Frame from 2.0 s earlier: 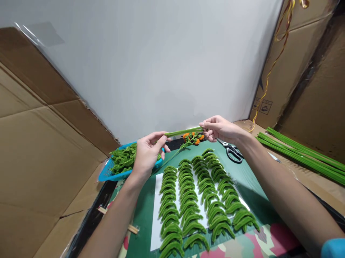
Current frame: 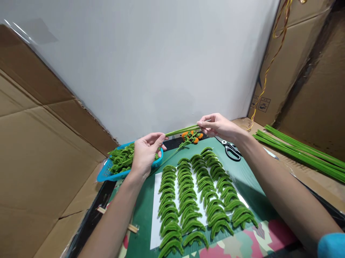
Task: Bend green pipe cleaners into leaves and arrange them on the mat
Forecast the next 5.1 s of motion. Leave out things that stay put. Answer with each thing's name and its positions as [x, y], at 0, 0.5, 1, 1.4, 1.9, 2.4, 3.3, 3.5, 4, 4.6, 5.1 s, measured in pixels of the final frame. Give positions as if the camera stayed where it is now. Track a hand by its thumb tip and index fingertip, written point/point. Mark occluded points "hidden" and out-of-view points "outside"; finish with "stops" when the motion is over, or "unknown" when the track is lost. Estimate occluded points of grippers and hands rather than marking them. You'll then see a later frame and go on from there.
green pipe cleaner: [182, 130] [181, 130] [177, 131] [180, 131] [176, 128] [179, 129] [191, 133] [194, 143] [199, 169] [191, 170] [174, 150]
black and white scissors: [228, 147] [228, 147] [226, 146] [224, 136] [215, 141] [219, 140] [222, 137] [222, 138] [214, 152] [210, 155] [224, 166]
left hand: [169, 135]/[166, 137] [166, 134]/[163, 137] [164, 134]/[163, 136] [167, 134]/[165, 136] [165, 133]/[163, 134] [168, 134]/[166, 136] [183, 145]/[180, 142] [185, 144]/[188, 141] [200, 151]/[208, 156] [188, 146]/[196, 162] [177, 136]/[179, 153]
right hand: [195, 124]/[202, 128] [195, 122]/[199, 126] [230, 149]/[229, 142] [229, 143]/[228, 133] [220, 148]/[216, 133] [222, 148]/[218, 137] [227, 144]/[223, 132] [227, 145]/[222, 134] [218, 157]/[210, 148] [216, 161]/[207, 150] [218, 176]/[209, 164]

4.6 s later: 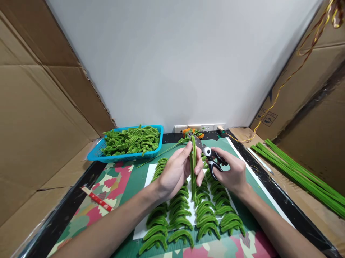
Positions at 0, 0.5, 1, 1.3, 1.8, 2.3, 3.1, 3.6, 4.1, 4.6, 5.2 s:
green pipe cleaner: [194, 166] [180, 142] [184, 146] [185, 150] [187, 157] [194, 159] [199, 156] [200, 158] [197, 157] hidden hidden
black and white scissors: [211, 156] [224, 169] [224, 169] [216, 167] [212, 166] [213, 165] [214, 169] [214, 169] [213, 170] stops
left hand: [195, 141]/[200, 159] [187, 129]/[184, 146] [188, 132]/[186, 154] [188, 135]/[197, 142] [196, 137]/[194, 145] [205, 148]/[202, 151] [211, 158]/[206, 152] [211, 163]/[209, 164] [209, 161]/[206, 160] [206, 162]/[206, 167] [205, 163]/[202, 165]
right hand: [216, 163]/[210, 150] [218, 177]/[209, 165] [246, 172]/[216, 180] [236, 169]/[209, 182] [229, 165]/[201, 182] [234, 164]/[201, 180] [240, 173]/[201, 184] [239, 173]/[200, 182] [235, 177]/[198, 183] [236, 180]/[195, 182] [229, 184]/[205, 183]

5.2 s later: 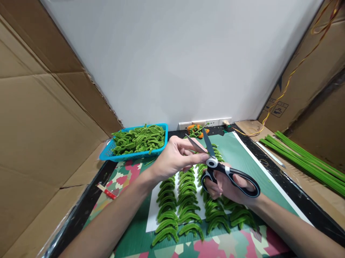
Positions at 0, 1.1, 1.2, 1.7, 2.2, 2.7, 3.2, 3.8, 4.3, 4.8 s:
green pipe cleaner: hidden [199, 152] [199, 152] [176, 136] [170, 132] hidden hidden [197, 175] [196, 187] [198, 175]
black and white scissors: [216, 166] [215, 165] [216, 165] [231, 145] [234, 145] [234, 146] [234, 147] [239, 150] stops
left hand: [210, 158]/[207, 160] [210, 156]/[209, 153] [210, 159]/[209, 152] [196, 141]/[197, 132] [178, 134]/[176, 139] [150, 164]/[147, 172] [146, 167]/[149, 167] [199, 178]/[199, 172] [194, 190]/[194, 189] [186, 178]/[185, 178]
right hand: [236, 179]/[211, 179] [227, 180]/[208, 173] [230, 179]/[210, 172] [230, 154]/[223, 140] [238, 150]/[236, 140] [239, 151]/[236, 146] [240, 152]/[237, 147] [202, 180]/[196, 179] [200, 188]/[197, 190] [212, 169]/[210, 174]

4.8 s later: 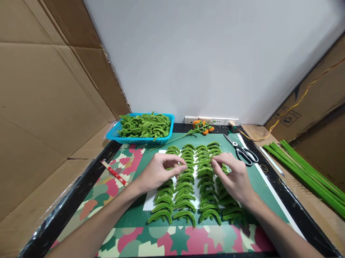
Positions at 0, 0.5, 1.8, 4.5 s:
green pipe cleaner: [198, 166] [197, 177] [196, 156] [248, 224]
left hand: [187, 167]/[185, 167] [185, 173]/[180, 175] [179, 152]/[177, 156] [231, 244]/[214, 253]
right hand: [212, 163]/[210, 167] [211, 181]/[213, 193] [217, 156]/[215, 162] unknown

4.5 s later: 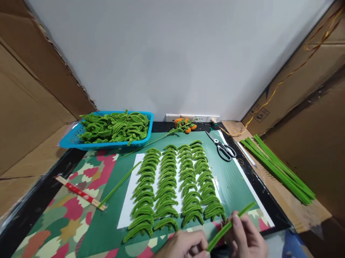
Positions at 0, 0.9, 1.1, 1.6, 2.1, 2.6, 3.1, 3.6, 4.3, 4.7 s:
green pipe cleaner: [229, 225] [230, 222] [230, 219] [218, 230] [215, 244] [211, 244] [222, 237] [225, 240] [225, 248] [224, 248]
left hand: [214, 253]/outside outside [219, 252]/outside [215, 251]/outside [215, 256]/outside [215, 252]/outside [211, 242]/outside [213, 247]/outside [215, 250]/outside [215, 251]/outside

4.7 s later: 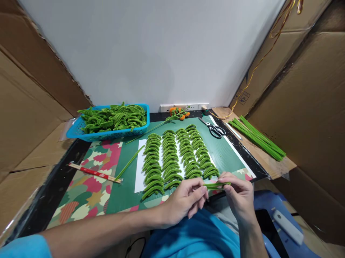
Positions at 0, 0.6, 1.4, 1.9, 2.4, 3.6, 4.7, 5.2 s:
green pipe cleaner: [216, 186] [216, 183] [213, 180] [210, 182] [208, 181] [212, 181] [218, 186] [212, 183]
left hand: [209, 186]/[206, 199] [206, 183]/[205, 198] [203, 180]/[203, 196] [200, 178]/[199, 195] [199, 177]/[199, 194] [206, 183]/[204, 199] [208, 183]/[206, 198] [205, 180]/[203, 196]
right hand: [223, 185]/[217, 181] [220, 185]/[219, 174] [211, 181]/[216, 172] [213, 180]/[214, 176] [216, 180]/[214, 176] [221, 178]/[216, 173] [226, 185]/[227, 183] [224, 185]/[221, 186]

